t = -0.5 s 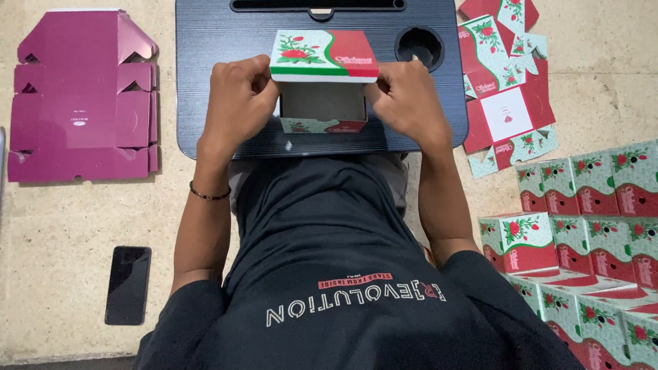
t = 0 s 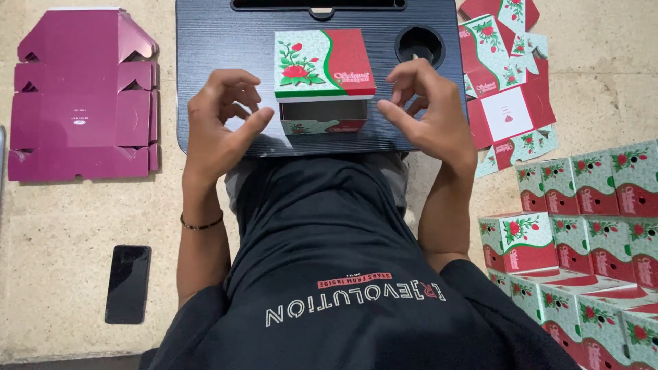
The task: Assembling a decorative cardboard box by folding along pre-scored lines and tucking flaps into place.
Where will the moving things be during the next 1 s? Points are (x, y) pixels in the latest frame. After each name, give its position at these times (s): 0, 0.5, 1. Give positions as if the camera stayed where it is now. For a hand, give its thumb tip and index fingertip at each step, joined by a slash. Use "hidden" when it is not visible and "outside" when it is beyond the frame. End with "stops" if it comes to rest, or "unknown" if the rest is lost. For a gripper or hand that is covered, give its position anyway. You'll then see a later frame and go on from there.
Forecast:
left hand: (272, 108)/(259, 88) (283, 103)/(285, 95) (288, 107)/(289, 101)
right hand: (379, 102)/(388, 83) (374, 96)/(370, 84) (371, 105)/(366, 94)

